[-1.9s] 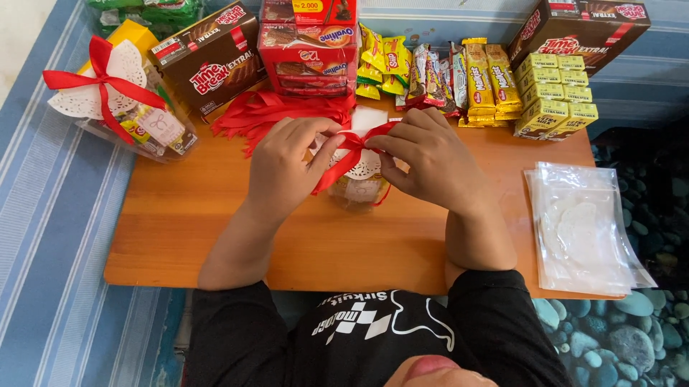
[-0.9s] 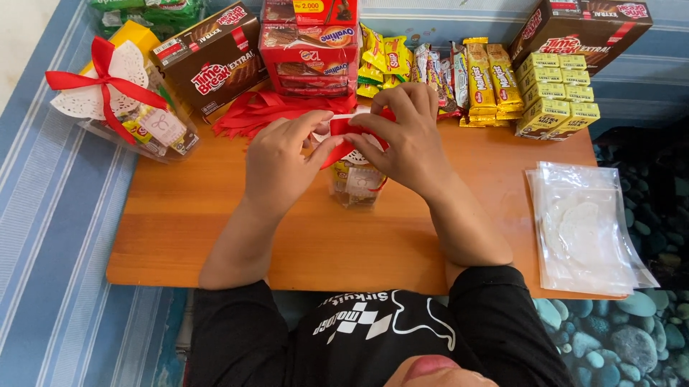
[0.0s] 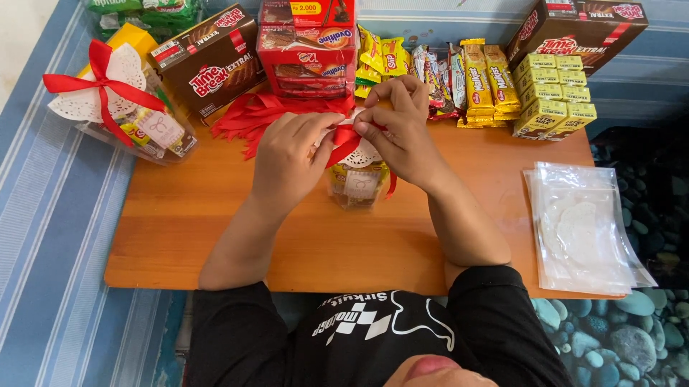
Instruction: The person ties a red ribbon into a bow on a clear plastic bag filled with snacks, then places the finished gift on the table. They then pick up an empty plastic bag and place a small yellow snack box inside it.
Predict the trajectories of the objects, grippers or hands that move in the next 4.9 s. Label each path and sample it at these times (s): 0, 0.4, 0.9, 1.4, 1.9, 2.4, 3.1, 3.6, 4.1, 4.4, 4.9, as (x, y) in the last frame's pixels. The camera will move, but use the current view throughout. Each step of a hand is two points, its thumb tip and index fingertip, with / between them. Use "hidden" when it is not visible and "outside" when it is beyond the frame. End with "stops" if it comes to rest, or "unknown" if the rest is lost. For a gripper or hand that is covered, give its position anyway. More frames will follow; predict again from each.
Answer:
red ribbon bow: (346, 137) (345, 138) (347, 133) (361, 130) stops
left hand: (332, 133)/(340, 117) (335, 152)/(346, 122) (334, 134)/(345, 116) (339, 146)/(337, 135) (381, 142)/(384, 141) (368, 150)/(365, 160) (334, 133)/(321, 115) (340, 124)/(324, 120) (302, 137)/(300, 118) (307, 135)/(313, 133) (307, 136)/(311, 138)
right hand: (358, 121)/(361, 129) (345, 129)/(351, 125) (348, 124)/(354, 128) (398, 105)/(400, 103) (374, 121)/(365, 121) (367, 120)/(363, 120) (403, 116)/(411, 104) (393, 112)/(398, 106) (416, 124)/(418, 109) (409, 123)/(404, 123) (405, 116)/(401, 128)

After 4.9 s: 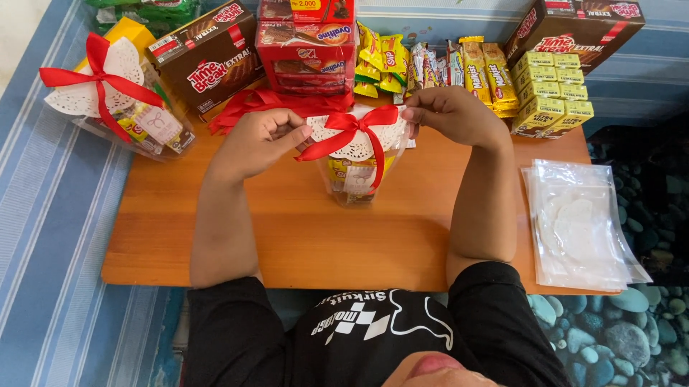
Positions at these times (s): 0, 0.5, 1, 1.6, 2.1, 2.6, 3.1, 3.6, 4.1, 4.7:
clear snack gift bag with white doily: (356, 159) (357, 159) (356, 159) (356, 159) (356, 158) (355, 156) (346, 140) (342, 145) (341, 143) (233, 131)
red ribbon bow: (358, 125) (359, 126) (359, 126) (358, 125) (358, 126) (357, 124) (345, 92) (340, 101) (339, 103) (202, 89)
left hand: (307, 132)/(311, 134) (307, 133)/(311, 137) (306, 135)/(310, 139) (307, 136)/(311, 141) (308, 159)/(309, 130) (338, 195)/(332, 180) (322, 166)/(326, 159) (319, 175)/(325, 172) (317, 172)/(323, 162) (221, 166)/(228, 157)
right hand: (405, 112)/(401, 124) (404, 111)/(401, 123) (405, 112)/(401, 123) (403, 109)/(399, 119) (407, 116)/(404, 121) (392, 167)/(384, 152) (389, 136)/(380, 131) (383, 144)/(372, 135) (382, 143)/(372, 133) (379, 131)/(367, 101)

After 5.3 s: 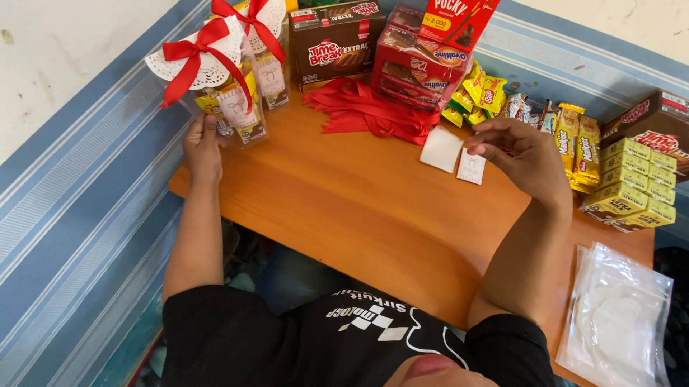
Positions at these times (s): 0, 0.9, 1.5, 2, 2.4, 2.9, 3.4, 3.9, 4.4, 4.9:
clear snack gift bag with white doily: (215, 86) (218, 89) (241, 86) stops
red ribbon bow: (198, 48) (202, 53) (211, 56) stops
clear plastic zip pouch: (618, 317) (618, 317) (618, 317) (618, 317) (618, 317) (636, 310) (630, 158) (451, 155) (438, 160) (456, 165)
left hand: (210, 114)/(212, 102) (216, 117)/(201, 99) (277, 143)/(251, 139) (421, 243)/(431, 233) (414, 248)/(418, 243) (414, 246)/(417, 243) (423, 225)/(430, 200) (413, 184)/(412, 165) (408, 176)/(413, 156) (414, 195)/(418, 171)
right hand: (477, 148)/(477, 131) (502, 145)/(502, 128) (583, 169)/(591, 157) (610, 308)/(645, 310) (579, 302)/(606, 299) (576, 307)/(586, 289) (594, 239)/(600, 207) (496, 170)/(484, 162) (514, 150)/(503, 164) (495, 136)/(497, 126)

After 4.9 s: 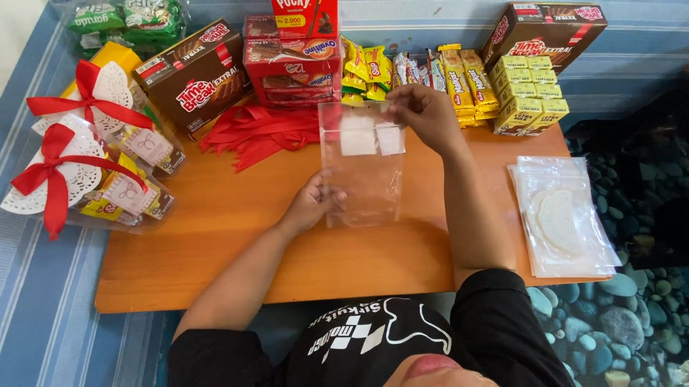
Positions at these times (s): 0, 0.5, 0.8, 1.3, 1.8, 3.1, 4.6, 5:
clear plastic zip pouch: (362, 164) (367, 153) (365, 142) (364, 138) (365, 139) (370, 147) (370, 155) (378, 150)
left hand: (347, 195)/(341, 170) (349, 202)/(345, 180) (323, 174)/(313, 171) (322, 169)/(311, 164) (312, 166)/(294, 161) (312, 166)/(311, 167) (316, 167)/(314, 167) (326, 176)/(317, 172)
right hand: (389, 111)/(387, 101) (388, 113)/(397, 98) (400, 112)/(413, 108) (416, 110)/(414, 110) (419, 113)/(420, 113) (414, 147)/(422, 131) (406, 155)/(401, 148) (413, 160)/(410, 153)

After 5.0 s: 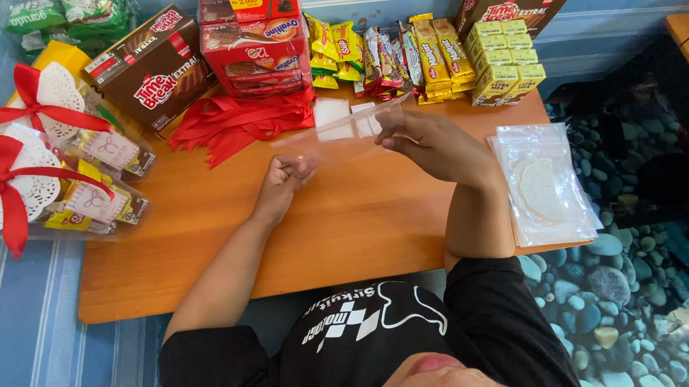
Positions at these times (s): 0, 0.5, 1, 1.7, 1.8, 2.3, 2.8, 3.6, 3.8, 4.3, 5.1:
clear plastic zip pouch: (340, 135) (347, 141) (347, 146) (348, 135) (347, 139) (350, 139) (343, 149) (347, 149) (343, 169) (354, 156) (329, 168)
left hand: (302, 165)/(293, 162) (303, 166)/(295, 155) (295, 163)/(293, 166) (314, 173)/(308, 160) (317, 175)/(310, 168) (314, 175)/(299, 161) (300, 165)/(293, 163) (296, 168)/(265, 140) (344, 198)/(301, 137) (335, 181)/(315, 166) (330, 197)/(294, 156)
right hand: (384, 142)/(381, 135) (389, 144)/(391, 138) (387, 147)/(389, 144) (393, 137)/(389, 132) (391, 141)/(387, 136) (397, 138)/(391, 133) (388, 148)/(382, 141) (388, 164)/(385, 156) (375, 186)/(371, 174) (456, 127)/(431, 104) (392, 125)/(350, 87)

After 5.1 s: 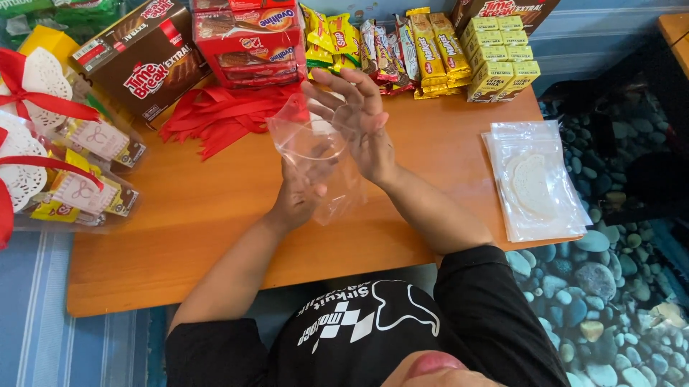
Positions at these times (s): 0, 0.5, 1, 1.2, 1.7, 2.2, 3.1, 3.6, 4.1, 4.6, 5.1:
clear plastic zip pouch: (321, 159) (314, 154) (325, 165) (330, 167) (335, 169) (335, 173) (339, 182) (335, 179) (327, 183) stops
small yellow Ultra Milk carton: (520, 80) (520, 80) (520, 80) (518, 78) (494, 81) (495, 32) (357, 108) (338, 143) (328, 168) (339, 191) (340, 195)
left hand: (322, 189)/(286, 146) (332, 188)/(315, 151) (337, 199)/(306, 141) (340, 202)/(337, 167) (343, 205)/(341, 170) (340, 208)/(316, 143) (317, 185)/(338, 168) (310, 169)/(321, 148) (330, 185)/(315, 150) (333, 193)/(324, 152) (334, 199)/(324, 159)
right hand: (385, 115)/(343, 76) (408, 87)/(346, 66) (525, 62)/(524, 49) (514, 80)/(515, 59) (494, 92)/(503, 65) (509, 41)/(527, 15) (388, 102)/(390, 70) (339, 135)/(333, 109) (333, 140)/(331, 138) (340, 185)/(341, 157) (345, 190)/(368, 169)

